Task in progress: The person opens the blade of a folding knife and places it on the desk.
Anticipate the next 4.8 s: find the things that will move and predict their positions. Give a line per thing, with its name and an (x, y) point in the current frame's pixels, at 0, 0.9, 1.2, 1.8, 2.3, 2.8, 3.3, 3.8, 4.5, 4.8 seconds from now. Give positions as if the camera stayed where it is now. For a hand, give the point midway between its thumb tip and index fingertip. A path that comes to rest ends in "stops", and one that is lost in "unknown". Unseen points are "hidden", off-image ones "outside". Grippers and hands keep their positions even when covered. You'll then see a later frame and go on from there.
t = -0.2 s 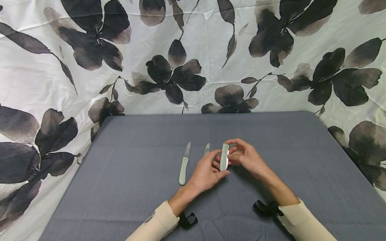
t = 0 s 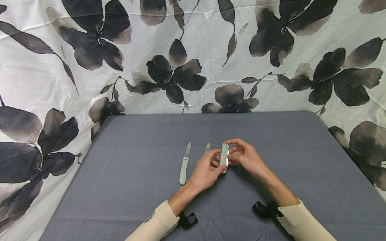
pale green folding knife: (224, 157) (220, 159) (219, 156) (218, 154) (217, 154) (217, 154) (219, 154) stops
left hand: (229, 159) (224, 159) (223, 157) (222, 154) (221, 156) (220, 157) (221, 158) (221, 158) stops

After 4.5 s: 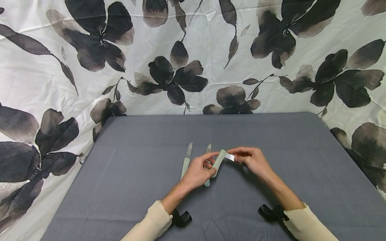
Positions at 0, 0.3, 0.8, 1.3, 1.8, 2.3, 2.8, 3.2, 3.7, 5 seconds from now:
pale green folding knife: (221, 157) (221, 158) (220, 158) (221, 158) (222, 159) (222, 161) (223, 164) (224, 164) (225, 169) (232, 162)
left hand: (222, 162) (222, 163) (222, 163) (222, 163) (222, 165) (221, 167) (221, 170) (222, 170) (222, 173) (233, 173)
right hand: (236, 155) (236, 155) (235, 156) (236, 155) (236, 156) (236, 158) (236, 159) (237, 160) (237, 162) (243, 142)

